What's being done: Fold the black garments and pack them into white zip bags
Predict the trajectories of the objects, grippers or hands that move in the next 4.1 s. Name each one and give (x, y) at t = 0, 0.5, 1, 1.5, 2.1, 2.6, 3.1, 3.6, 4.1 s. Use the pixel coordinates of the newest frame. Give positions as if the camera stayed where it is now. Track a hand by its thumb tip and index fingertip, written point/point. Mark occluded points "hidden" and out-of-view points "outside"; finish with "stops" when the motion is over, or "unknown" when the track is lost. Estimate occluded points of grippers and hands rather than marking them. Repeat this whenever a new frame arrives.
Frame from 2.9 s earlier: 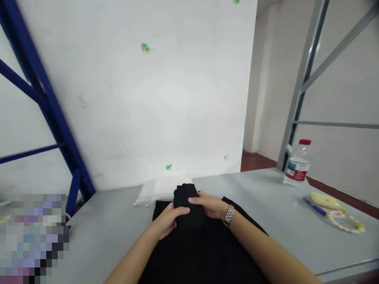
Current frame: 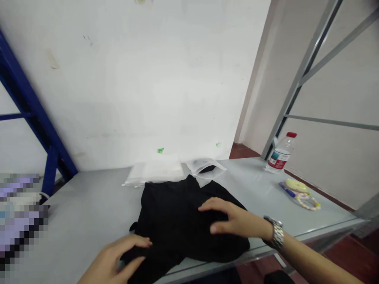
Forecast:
black garment: (187, 221) (188, 222) (187, 217) (187, 214) (192, 210) (196, 216) (192, 217) (186, 215) (191, 212)
right hand: (211, 226)/(200, 208) (253, 239)/(243, 236) (223, 202)/(222, 201) (219, 189)/(219, 187) (225, 186)/(225, 188) (236, 194)/(233, 185) (229, 209)/(220, 203) (144, 234)/(161, 196) (187, 209)/(186, 199)

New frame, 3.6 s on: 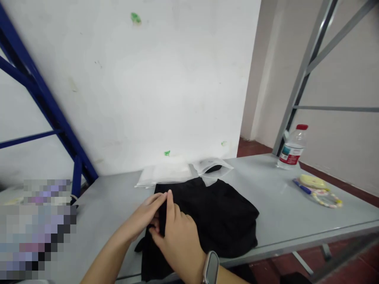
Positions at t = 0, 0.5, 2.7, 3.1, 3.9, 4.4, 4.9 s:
black garment: (189, 211) (195, 210) (235, 185) (173, 168) (191, 180) (187, 179) (184, 188)
left hand: (166, 193)/(170, 199) (154, 211)/(157, 207) unknown
right hand: (152, 228)/(166, 194) (191, 206)/(190, 197) (234, 188)/(235, 181) (179, 181)/(177, 166) (192, 171)/(190, 176) (188, 172)/(185, 172) (184, 179)/(183, 179)

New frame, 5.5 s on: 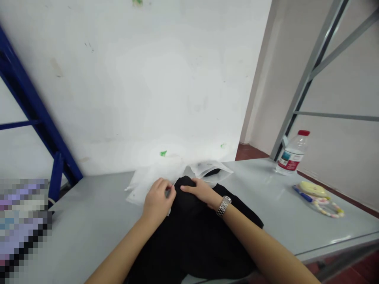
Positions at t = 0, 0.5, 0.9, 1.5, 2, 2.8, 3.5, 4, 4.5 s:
black garment: (185, 194) (189, 192) (188, 182) (178, 184) (179, 183) (186, 187) (211, 162) stops
black garment: hidden hidden hidden hidden hidden hidden (189, 227) (181, 235) (181, 227)
white zip bag: (155, 180) (157, 182) (163, 191) (173, 191) (174, 187) (188, 186) (208, 163) stops
left hand: (172, 187)/(172, 192) (179, 192)/(180, 196) (182, 193)/(183, 198) (197, 205)/(202, 192) (197, 209)/(205, 205) (174, 184)/(172, 182) unknown
right hand: (182, 188)/(186, 181) (186, 197)/(178, 180) (187, 184)/(184, 169) (185, 178)/(176, 182) (186, 177)/(176, 176) (191, 174)/(188, 168) (209, 180)/(206, 171) (229, 238)/(228, 245) (211, 195)/(208, 193)

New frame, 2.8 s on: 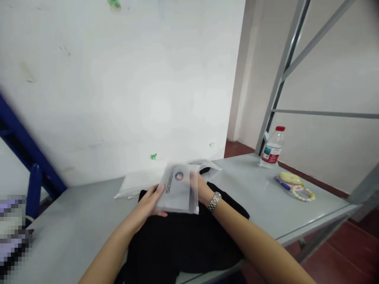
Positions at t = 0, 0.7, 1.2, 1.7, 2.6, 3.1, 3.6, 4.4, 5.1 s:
black garment: (177, 189) (200, 163) stops
black garment: hidden (180, 229) (173, 237) (174, 230) (167, 223) (163, 214) (162, 219) (163, 209) (157, 214)
white zip bag: (179, 189) (199, 164) stops
right hand: (180, 176)/(177, 171) (198, 180)/(195, 172) (217, 234)/(217, 240) (200, 195)/(198, 193) (190, 193)/(186, 190) (188, 222)/(189, 223) (191, 217)/(181, 202) (183, 216)/(180, 209) (182, 215)/(179, 204)

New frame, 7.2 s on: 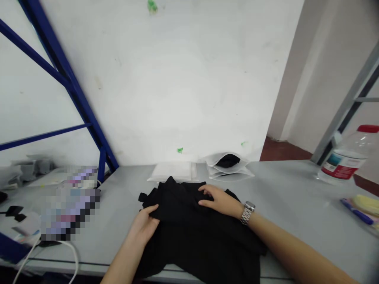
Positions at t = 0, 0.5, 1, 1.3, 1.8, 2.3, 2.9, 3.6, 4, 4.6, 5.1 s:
black garment: (179, 204) (177, 205) (177, 206) (173, 206) (166, 224) (178, 208) (198, 200) (204, 170) (199, 178) (193, 180) (198, 188)
left hand: (159, 204)/(161, 195) (152, 206)/(149, 197) unknown
right hand: (201, 204)/(198, 192) (207, 185)/(206, 184) (206, 193)/(202, 192) (195, 193)/(191, 187) (203, 224)/(187, 227) (209, 183)/(204, 176) (207, 187)/(206, 189) (205, 182)/(202, 168) (201, 182)/(199, 167) (201, 180)/(195, 175) (200, 184)/(199, 178)

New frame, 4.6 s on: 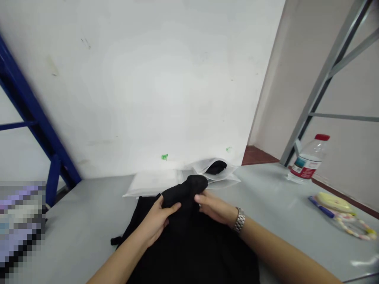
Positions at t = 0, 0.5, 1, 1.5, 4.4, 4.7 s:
black garment: (184, 194) (192, 204) (181, 193) (189, 203) hidden hidden
left hand: (182, 202)/(180, 193) (183, 205)/(187, 201) (175, 195)/(174, 189) (162, 194)/(164, 193) (170, 199)/(167, 187) (170, 199)/(167, 187)
right hand: (194, 194)/(187, 187) (195, 199)/(192, 191) (197, 186)/(191, 180) (189, 200)/(188, 187) unknown

